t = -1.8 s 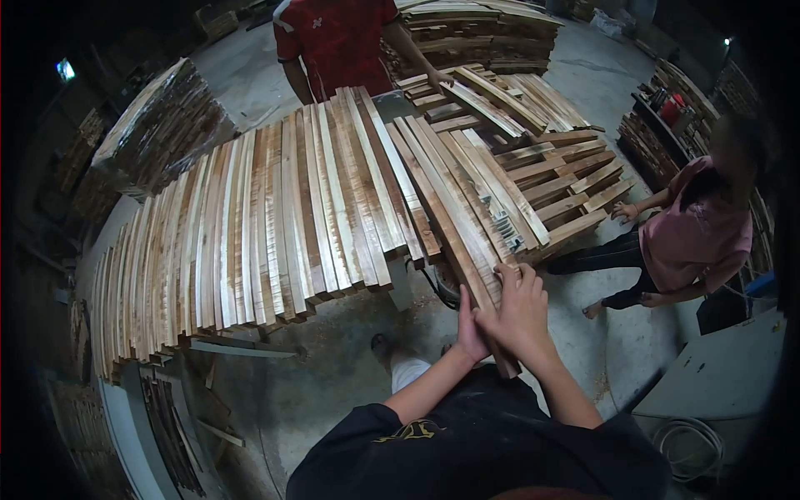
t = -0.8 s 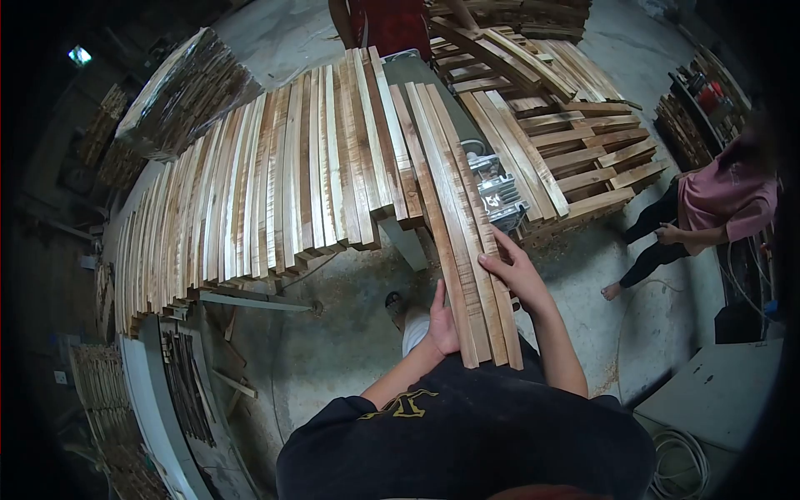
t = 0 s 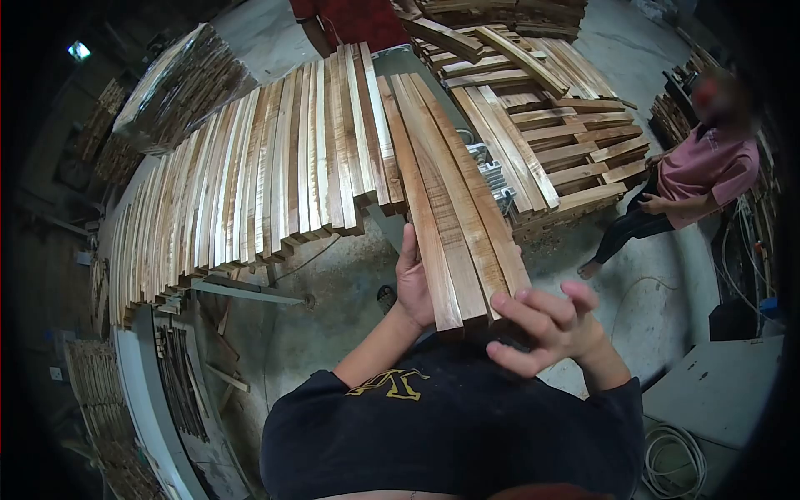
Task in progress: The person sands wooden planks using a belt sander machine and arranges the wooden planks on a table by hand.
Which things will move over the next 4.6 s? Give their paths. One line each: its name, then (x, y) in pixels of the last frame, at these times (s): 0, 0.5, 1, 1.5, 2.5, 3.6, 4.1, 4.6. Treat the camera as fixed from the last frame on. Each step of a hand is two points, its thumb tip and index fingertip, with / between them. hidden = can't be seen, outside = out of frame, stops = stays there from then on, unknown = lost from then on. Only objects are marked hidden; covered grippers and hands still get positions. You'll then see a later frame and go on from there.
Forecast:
bundle of curved wooden slats: (446, 181) (435, 198) (423, 190) (434, 194) (389, 98) (401, 103) (397, 101) (381, 113)
left hand: (404, 220)/(485, 209) (416, 263)/(463, 260) (418, 271)/(474, 268) (431, 271)/(471, 267) (369, 254)/(426, 253) (377, 260)/(412, 253) (379, 251)/(410, 249) (427, 231)/(452, 234)
right hand: (509, 325)/(492, 346) (698, 326)/(735, 253) (553, 32)/(518, 22) (472, 234)/(481, 207) (382, 101)/(416, 89) (400, 110)/(429, 94) (403, 117)/(424, 100) (449, 224)/(448, 192)

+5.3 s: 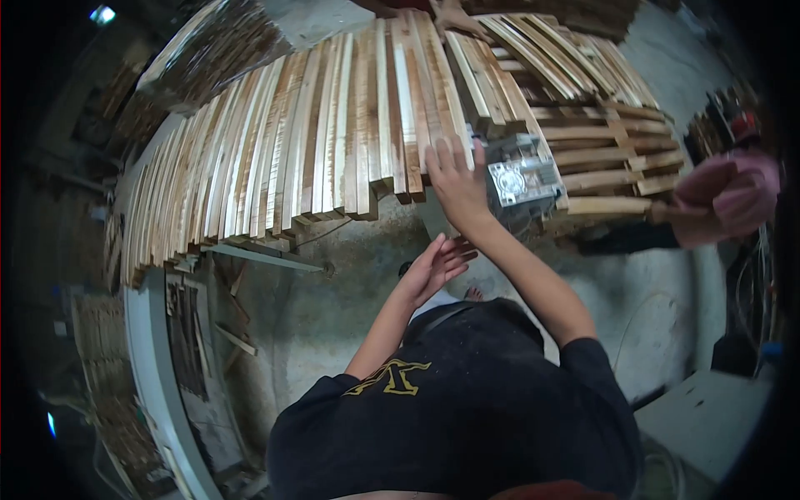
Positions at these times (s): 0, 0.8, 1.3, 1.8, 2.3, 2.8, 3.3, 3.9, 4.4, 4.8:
bundle of curved wooden slats: (485, 81) (485, 81) (485, 81) (485, 81) (485, 81) (485, 81) (485, 81) (485, 81) (469, 68) (469, 69)
pale curved wooden slat: (444, 100) (579, 305) (664, 244) (461, 160) (458, 162) (435, 158) (431, 135) (421, 103) stops
left hand: (440, 234)/(467, 240) (517, 252)/(553, 175) (598, 326)/(625, 299) (452, 117)/(436, 113) (447, 116)/(451, 126) (428, 104)/(443, 136) (463, 277)/(431, 211) (420, 177)/(404, 146) (375, 144)/(348, 120) (382, 149)/(360, 132)

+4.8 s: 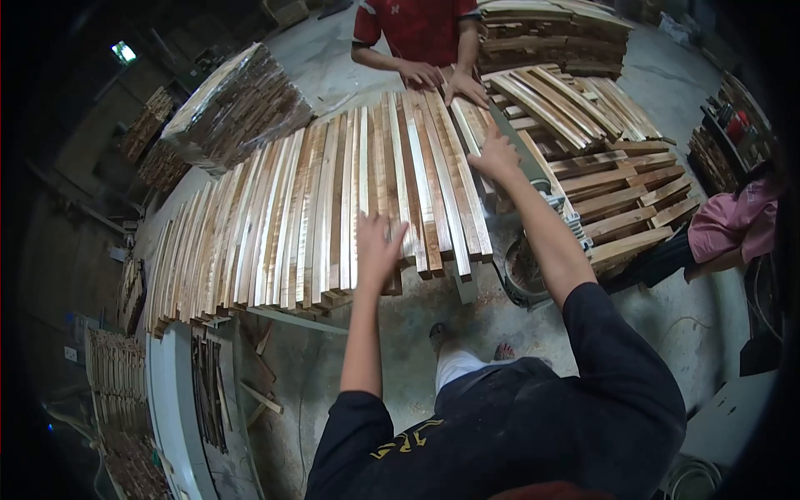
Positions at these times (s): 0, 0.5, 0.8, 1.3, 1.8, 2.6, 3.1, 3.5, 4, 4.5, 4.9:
bundle of curved wooden slats: (482, 140) (485, 142) (487, 156) (505, 187) (518, 238) (510, 240) (509, 239) (509, 247) (529, 268) (524, 259) (522, 239)
left hand: (407, 227)/(384, 210) (488, 269)/(498, 259) (492, 263)/(502, 257) (486, 259)/(502, 280) (498, 284)/(536, 282) (494, 285)/(545, 288) (496, 287)/(534, 284) (506, 304)/(545, 302) (521, 330)/(554, 326) (515, 313)/(548, 309) (515, 314)/(547, 311)
right hand: (473, 158)/(496, 125) (481, 179)/(505, 151) (490, 200)/(513, 168) (506, 251)/(532, 216) (541, 274)/(549, 258) (589, 187)/(581, 168) (529, 207)/(522, 197) (513, 298)/(500, 266) (471, 269)/(470, 220) (522, 180)/(536, 179) (507, 281)/(536, 229)

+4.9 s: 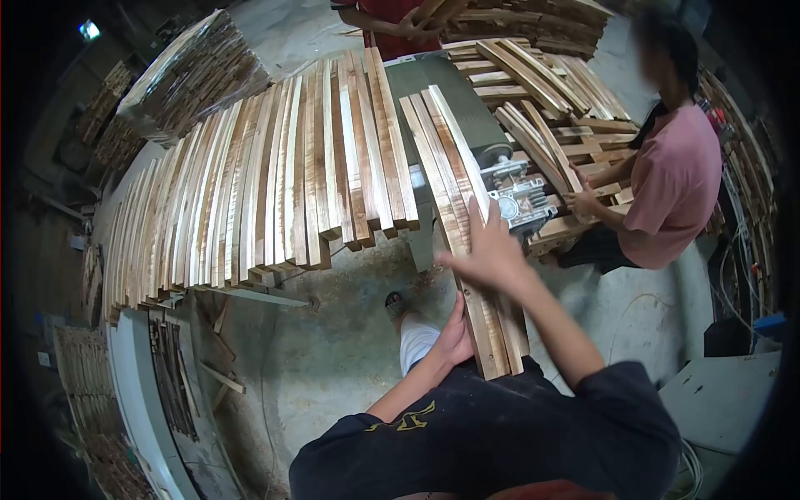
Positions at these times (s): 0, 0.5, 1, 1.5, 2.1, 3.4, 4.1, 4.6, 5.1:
bundle of curved wooden slats: (461, 210) (433, 119) (405, 124) stops
striped curved wooden slat: hidden hidden (413, 124) (413, 124) (413, 124) (470, 162) (444, 181) (440, 177) (420, 125)
left hand: (455, 293)/(493, 290) (406, 263)/(454, 260) (430, 236)/(454, 228) (433, 225)/(452, 226) (450, 208)/(453, 215) (494, 191)/(484, 171) (449, 181)/(460, 189) (489, 299)/(458, 256) (466, 216)/(436, 170)
right hand: (444, 258)/(480, 200) (402, 127)/(429, 90) (447, 182)/(447, 158) (485, 223)/(486, 206) (488, 223)/(488, 205) (493, 262)/(495, 211) (468, 253)/(469, 209) (477, 311)/(471, 252) (467, 193)/(469, 201)

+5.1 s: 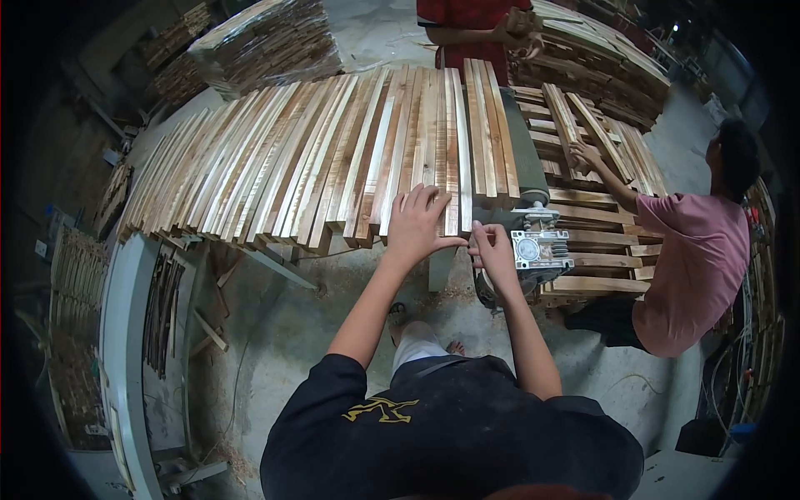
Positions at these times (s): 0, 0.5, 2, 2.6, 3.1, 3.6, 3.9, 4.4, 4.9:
bundle of curved wooden slats: (491, 127) (494, 120) (494, 249) (494, 260) (508, 252) (499, 152) (482, 147) (477, 156) (477, 156)
tan curved wooden slat: hidden hidden hidden hidden hidden hidden (494, 149) (517, 161) (513, 160)
left hand: (464, 247)/(448, 195) (459, 253)/(462, 201) (450, 330)/(502, 338) (483, 307)/(519, 321) (482, 298)/(512, 305) (447, 260)/(493, 270) (417, 347)/(398, 346) (426, 343)/(411, 350) (421, 347)/(418, 353)
right hand: (472, 225)/(473, 233) (491, 172)/(505, 169) (492, 333)/(468, 331) (536, 218)/(545, 203) (500, 213)/(525, 207) (471, 136)/(498, 121) (483, 189)/(495, 166) (535, 245)/(543, 226) (503, 163)/(523, 159)

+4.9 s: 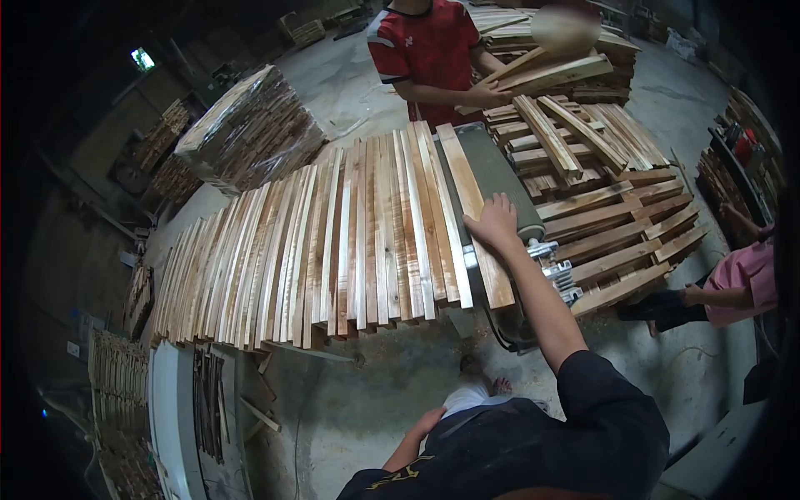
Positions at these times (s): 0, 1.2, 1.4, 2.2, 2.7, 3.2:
tan curved wooden slat: (474, 210) (451, 210) (451, 213) (477, 279) (471, 252) hidden
left hand: (443, 405)/(444, 410) (280, 349)/(273, 279) (304, 350)/(283, 270) (279, 349)/(275, 211) (269, 335)/(232, 238) (244, 372)/(228, 282)
right hand: (467, 215)/(489, 201) (475, 225)/(472, 219) stops

